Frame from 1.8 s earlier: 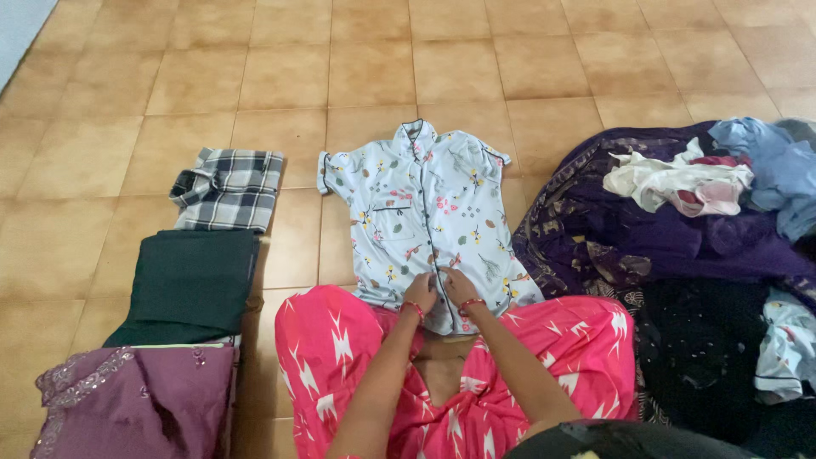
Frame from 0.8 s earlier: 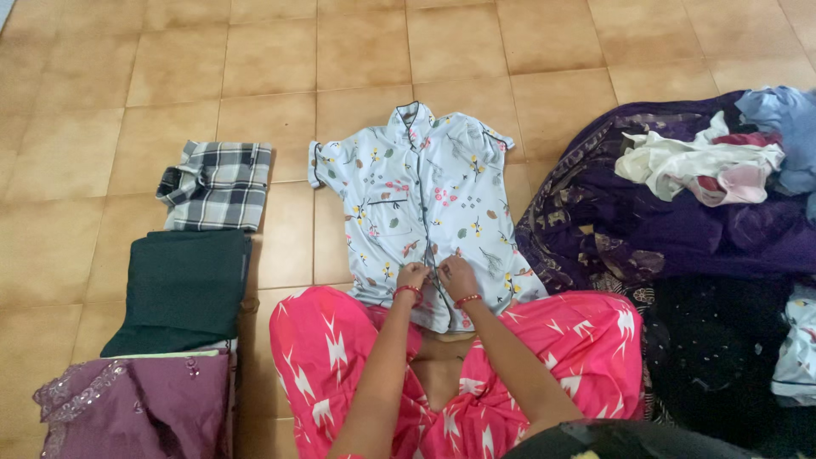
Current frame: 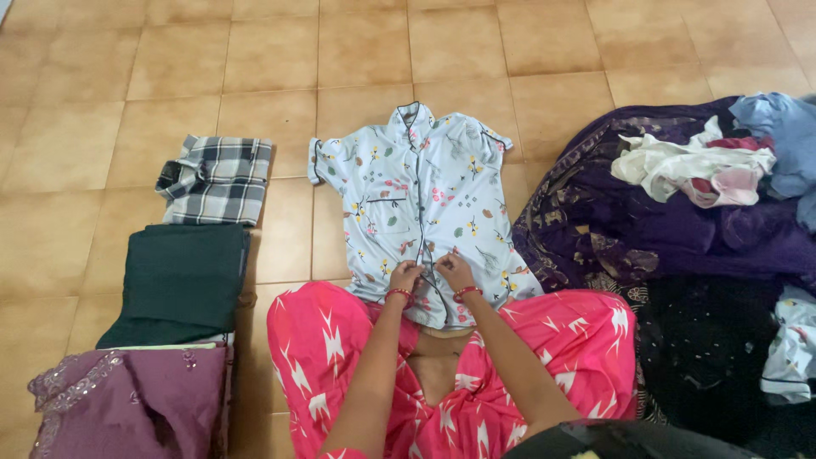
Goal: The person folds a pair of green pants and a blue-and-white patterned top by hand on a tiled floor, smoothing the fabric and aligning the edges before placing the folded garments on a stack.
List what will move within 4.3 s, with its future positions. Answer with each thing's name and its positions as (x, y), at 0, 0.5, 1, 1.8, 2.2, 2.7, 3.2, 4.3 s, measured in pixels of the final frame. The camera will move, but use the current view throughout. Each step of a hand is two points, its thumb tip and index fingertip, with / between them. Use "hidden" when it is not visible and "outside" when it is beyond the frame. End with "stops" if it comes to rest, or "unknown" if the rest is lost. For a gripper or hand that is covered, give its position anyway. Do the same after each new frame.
left hand: (426, 260)/(422, 261) (429, 263)/(428, 260) (428, 262)/(429, 259) (423, 258)/(424, 258) (424, 263)/(428, 256) (431, 271)/(436, 261) stops
right hand: (433, 263)/(436, 262) (431, 264)/(433, 263) (432, 264)/(432, 258) (437, 262)/(436, 258) (442, 262)/(435, 249) (442, 263)/(435, 252) (436, 259)/(437, 252) (482, 245)/(485, 240)

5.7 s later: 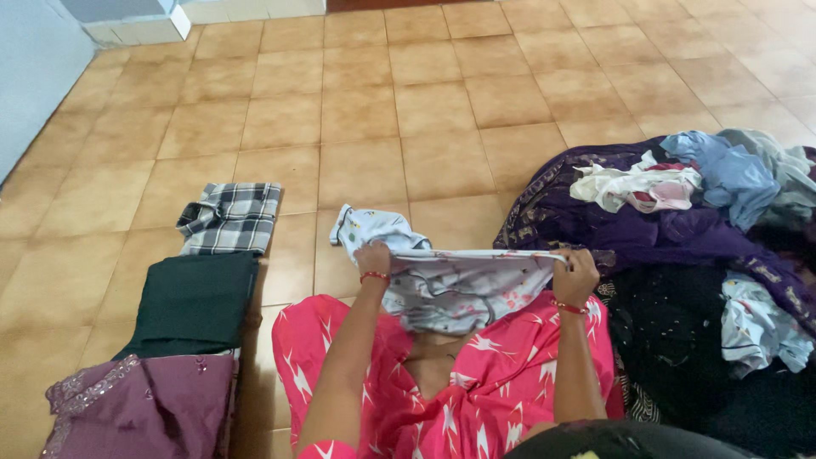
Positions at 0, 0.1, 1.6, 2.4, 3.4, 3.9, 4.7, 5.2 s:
light blue floral pajama top: (453, 278) (454, 273) (399, 213) (399, 220) (462, 255) (453, 249) (441, 257) (440, 254)
left hand: (380, 247)/(380, 247) (353, 231)/(349, 233) (310, 258)/(306, 246) (297, 256)/(300, 254) (420, 190)/(411, 184) (415, 302)/(399, 275) (439, 307)/(432, 296) (412, 288)/(404, 278)
right hand: (561, 258)/(555, 253) (566, 241)/(560, 238) (510, 245)/(504, 239) (506, 242)/(500, 241) (568, 265)/(563, 262) (554, 271)/(549, 255) (474, 273)/(471, 265) (453, 288)/(450, 282)

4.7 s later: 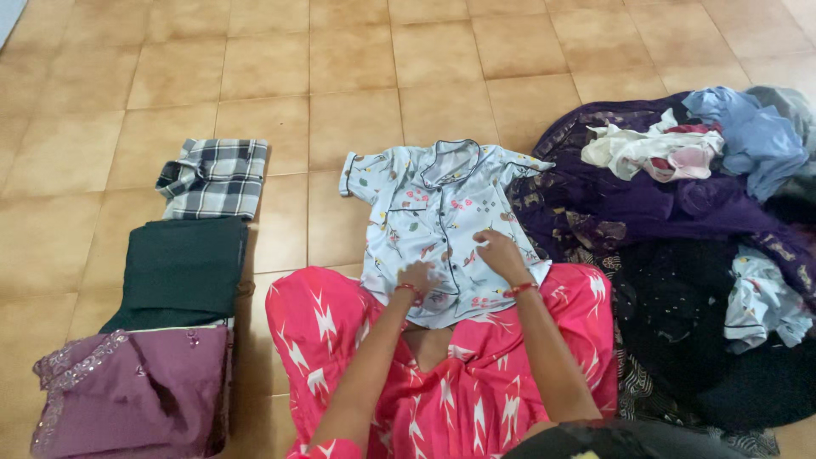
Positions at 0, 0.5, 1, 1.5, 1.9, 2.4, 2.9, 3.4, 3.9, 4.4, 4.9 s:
light blue floral pajama top: (445, 229) (444, 225) (427, 226) (426, 232) (423, 236) (426, 232) (418, 210) (421, 217) stops
left hand: (442, 281)/(435, 269) (414, 260)/(406, 249) (345, 246)/(335, 243) (384, 263)/(380, 260) (369, 224)/(367, 221) (388, 199)/(379, 188) (377, 187)/(383, 169) (392, 178)/(391, 175) (388, 180)/(379, 179) (385, 173)/(387, 174) (388, 179)/(385, 173)
right hand: (481, 248)/(478, 239) (457, 261)/(454, 255) (434, 269)/(432, 245) (451, 285)/(452, 280) (455, 222)/(455, 216) (452, 171)/(453, 155) (440, 169)/(438, 158) (430, 168)/(428, 167) (433, 171)/(432, 158) stops

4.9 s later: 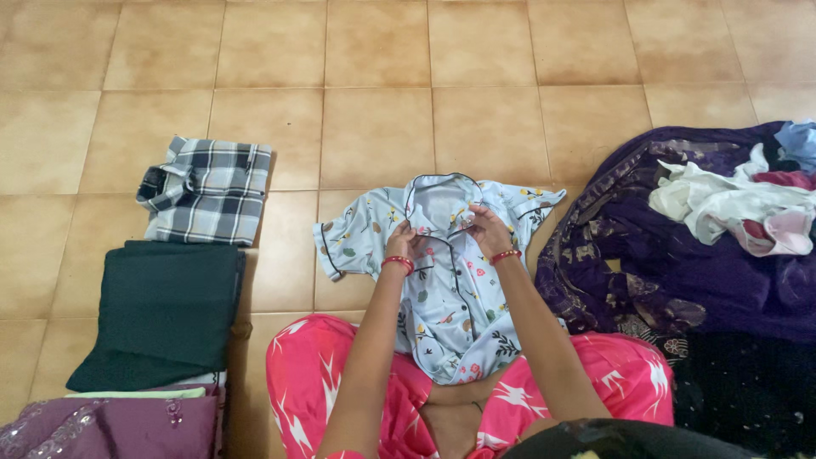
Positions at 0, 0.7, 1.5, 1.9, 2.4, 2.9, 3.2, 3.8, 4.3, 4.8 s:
left hand: (415, 225)/(412, 213) (449, 214)/(444, 205) (434, 252)/(431, 245) (451, 292)/(446, 270) (456, 310)/(454, 286) (438, 255)/(440, 241) (442, 216)/(446, 210) (453, 196)/(448, 191) (414, 189)/(408, 199) (410, 193)/(408, 202)
right hand: (472, 216)/(471, 205) (469, 222)/(469, 210) (465, 245)/(461, 232) (470, 272)/(468, 263) (482, 291)/(480, 283) (464, 246)/(470, 245) (454, 230)/(460, 231) (468, 225)/(469, 215) (473, 228)/(473, 221) (468, 200)/(484, 192)

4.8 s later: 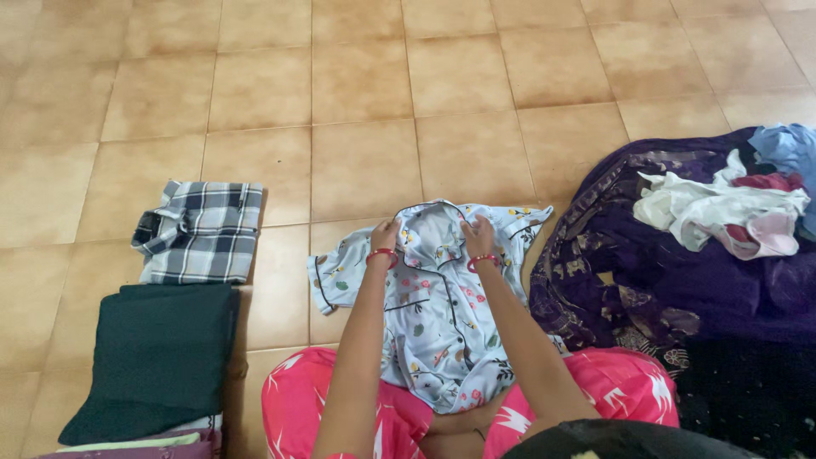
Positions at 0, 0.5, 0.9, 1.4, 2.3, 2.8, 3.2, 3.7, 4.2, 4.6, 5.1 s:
left hand: (400, 215)/(400, 224) (394, 215)/(398, 216) (390, 217)/(400, 221) (375, 216)/(382, 212) (404, 226)/(394, 224) (366, 242)/(354, 229) (386, 239)/(380, 230) (445, 295)/(436, 294) stops
right hand: (459, 218)/(475, 209) (448, 211)/(454, 206) (467, 197)/(457, 202) (481, 203)/(472, 192) (466, 217)/(467, 210) (475, 223)/(478, 206) (478, 237)/(480, 226) (453, 299)/(451, 290) (468, 298)/(469, 287) (449, 297)/(454, 291) (446, 298)/(451, 296)

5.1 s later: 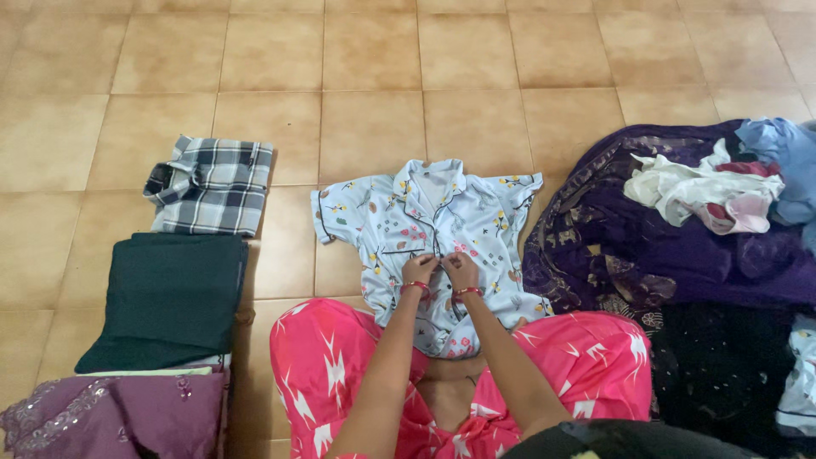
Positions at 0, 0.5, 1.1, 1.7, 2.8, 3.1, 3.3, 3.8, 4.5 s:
left hand: (439, 255)/(436, 252) (439, 253)/(435, 251) (437, 253)/(438, 250) (441, 252)/(438, 249) (441, 250)/(437, 246) (455, 294)/(441, 270) (457, 313)/(444, 289) (452, 276)/(437, 252) (443, 315)/(442, 298)
right hand: (441, 257)/(446, 256) (440, 254)/(443, 253) (442, 254)/(443, 251) (442, 248)/(442, 245) (441, 247)/(442, 244) (454, 274)/(456, 265) (467, 313)/(467, 310) (464, 328)/(465, 327) (455, 298)/(451, 289)

